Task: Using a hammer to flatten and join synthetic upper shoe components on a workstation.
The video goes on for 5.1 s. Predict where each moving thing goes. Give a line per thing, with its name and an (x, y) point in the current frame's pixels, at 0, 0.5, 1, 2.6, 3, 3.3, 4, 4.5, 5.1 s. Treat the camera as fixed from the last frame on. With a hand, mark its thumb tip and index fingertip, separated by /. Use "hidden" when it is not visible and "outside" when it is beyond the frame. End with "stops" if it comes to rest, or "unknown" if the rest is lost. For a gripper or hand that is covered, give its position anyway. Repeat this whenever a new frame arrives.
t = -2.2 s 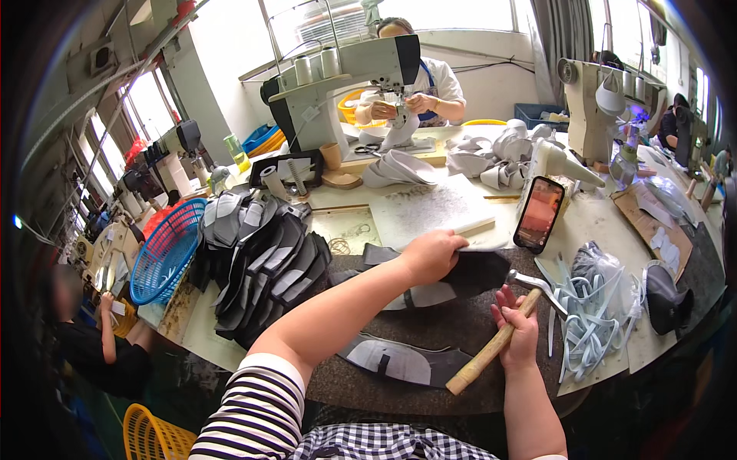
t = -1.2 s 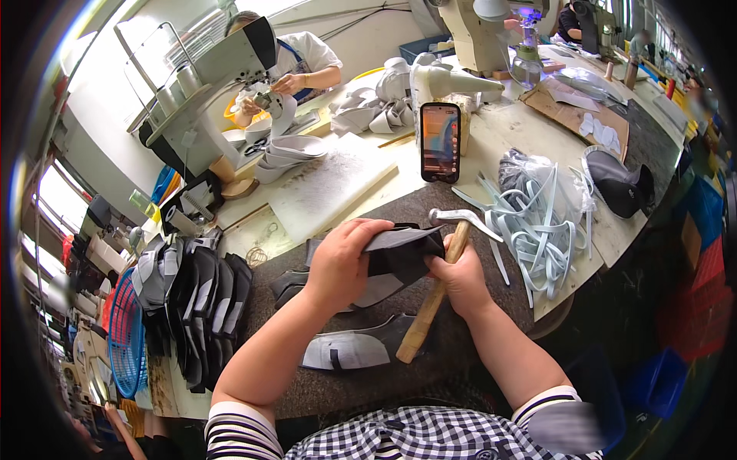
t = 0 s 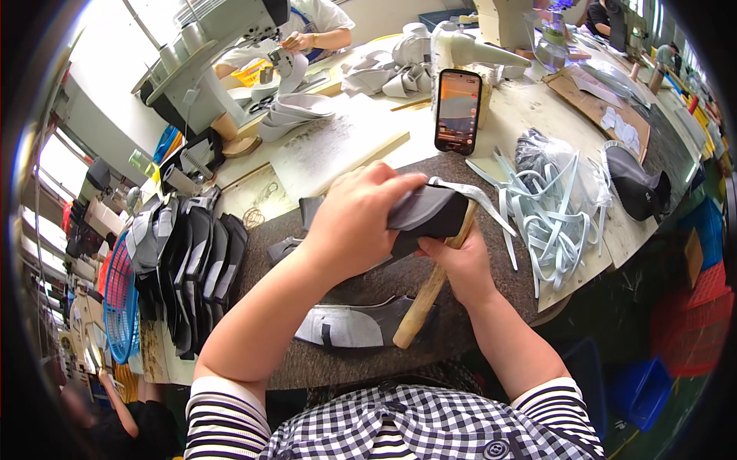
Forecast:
wooden-handled hammer: (443, 267) (447, 268) (445, 269) (479, 237) (472, 226) (477, 247) (449, 251) (446, 250) (444, 246)
gray and black shoe upper: (415, 221) (181, 127) (307, 176) stops
gray and black shoe upper: (346, 255) (346, 255) (361, 256) (317, 207) stops
gray and black shoe upper: hidden hidden hidden (359, 256) (355, 254) (362, 229) (346, 249) (343, 249) (336, 250)
left hand: (390, 214)/(410, 182) (175, 100)/(181, 93) (378, 219)/(373, 220) (386, 338)/(365, 291) (405, 316)/(385, 286) (378, 292)/(361, 273) (324, 314)/(340, 304) (254, 423)/(425, 439) (385, 251)/(412, 250)
right hand: (421, 236)/(435, 208) (435, 229)/(453, 217) (426, 237)/(445, 220) (458, 210)/(461, 199) (450, 209)/(452, 200) (446, 204)/(448, 193) (434, 217)/(446, 208) (430, 214)/(440, 206) (425, 219)/(435, 211)

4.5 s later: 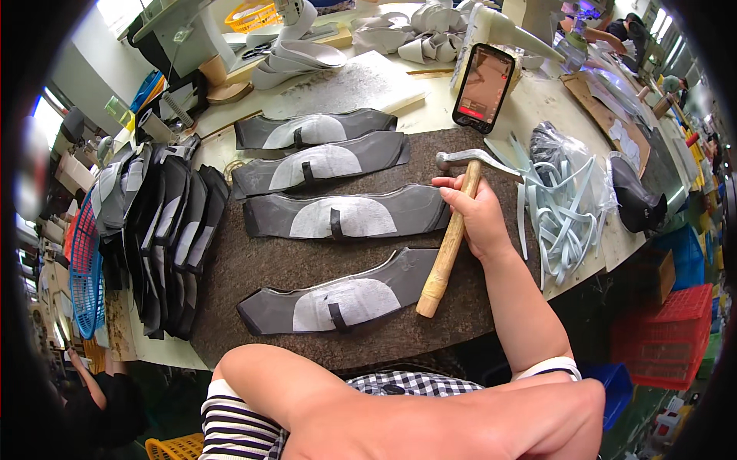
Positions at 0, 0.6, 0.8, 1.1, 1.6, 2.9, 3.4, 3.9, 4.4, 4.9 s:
wooden-handled hammer: (455, 230) (453, 225) (442, 233) (436, 232) (431, 232) (425, 315) (426, 315) (465, 310) (469, 294) (474, 309)
gray and black shoe upper: (342, 304) (342, 304) (342, 304) (342, 304) (342, 304) (342, 329) (350, 346) (355, 362) (332, 341) (323, 342)
left hand: outside/(493, 448) (505, 240)/(497, 236) (441, 126)/(427, 143) (448, 125)/(465, 99) (421, 104)/(412, 77) (339, 307)/(337, 306) (324, 332)/(312, 327) (305, 360)/(293, 351) (267, 327)/(261, 321) (240, 306)/(230, 310)
right hand: (443, 189)/(454, 182) (437, 193)/(448, 187) (426, 199)/(435, 194) (421, 200)/(431, 197) (417, 201)/(424, 194) (395, 297)/(411, 254) (395, 300)/(411, 265) (433, 299)/(448, 269) (438, 280)/(451, 259) (440, 293)/(453, 268)

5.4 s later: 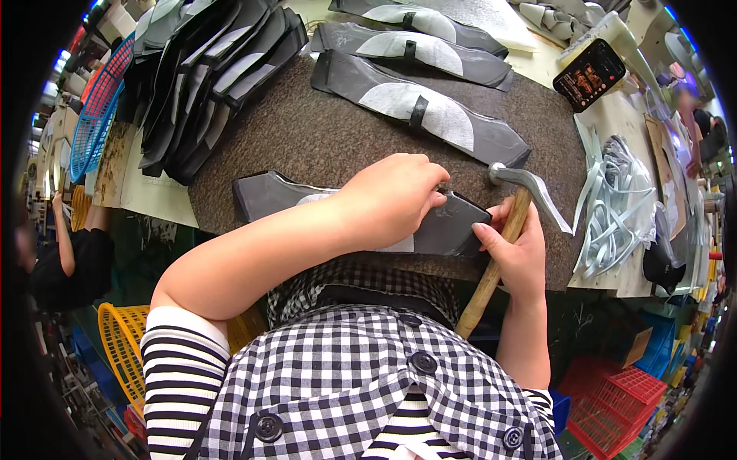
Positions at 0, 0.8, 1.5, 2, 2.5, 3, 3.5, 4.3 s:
wooden-handled hammer: (497, 255) (494, 254) (497, 256) (496, 253) (493, 255) (494, 253) (535, 245) (531, 236)
gray and black shoe upper: (363, 221) (351, 220) (368, 229) (359, 221) (363, 231) (359, 230) (359, 230) (355, 234)
left hand: (434, 195)/(436, 181) (417, 216)/(431, 196) (439, 212)/(435, 186) (431, 208)/(440, 188) (435, 213)/(453, 190) (434, 215)/(457, 186) stops
right hand: (476, 224)/(498, 213) (469, 225)/(489, 210) (473, 223)/(490, 211) (473, 221)/(493, 208) (467, 224)/(491, 197) (470, 221)/(491, 202) (533, 194)/(554, 208) (458, 223)/(458, 212)

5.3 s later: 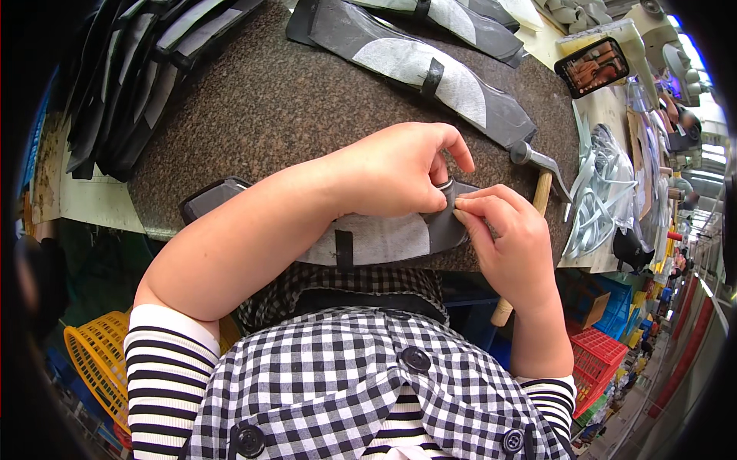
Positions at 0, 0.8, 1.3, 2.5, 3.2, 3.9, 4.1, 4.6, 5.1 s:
gray and black shoe upper: (350, 236) (351, 234) (349, 234) (358, 222) (359, 220) (355, 213) stops
thin translucent tape strip: hidden hidden hidden (443, 186) (450, 180) (453, 165) (457, 155) (483, 154) (556, 94)
left hand: (436, 201)/(460, 170) (432, 201)/(453, 172) (433, 206)/(450, 184) (437, 176)/(439, 165) (448, 168)/(452, 162) (462, 130)/(461, 129) (471, 112)/(471, 111) (519, 99)/(515, 98) (569, 74)/(562, 69)
right hand: (465, 214)/(469, 207) (466, 209)/(475, 206) (467, 207)/(475, 203) (439, 250)/(439, 223) (436, 251)/(438, 220) (429, 243)/(435, 222) unknown

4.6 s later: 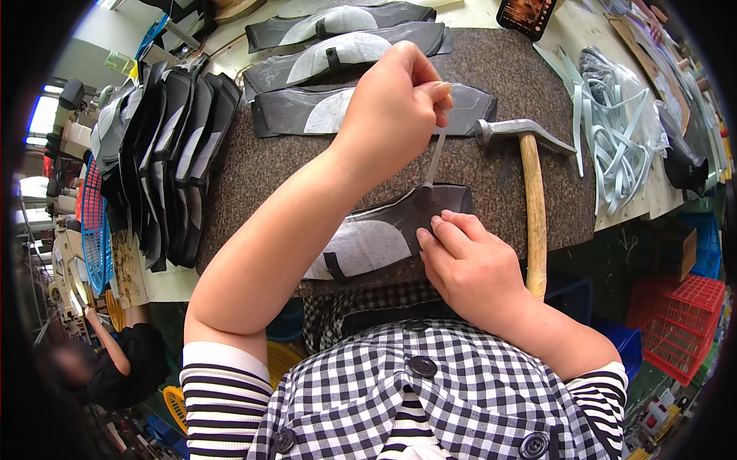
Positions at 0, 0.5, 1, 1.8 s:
gray and black shoe upper: (350, 247) (348, 246) (346, 245) (359, 221)
thin translucent tape strip: (436, 154) (465, 57) (381, 103) (253, 348)
left hand: (442, 85)/(436, 87) (461, 29)/(453, 30) (378, 64)/(379, 51) (223, 309)/(246, 307)
right hand: (436, 258)/(430, 232) (436, 257)/(429, 231) (435, 254)/(428, 229) (461, 230)/(446, 213)

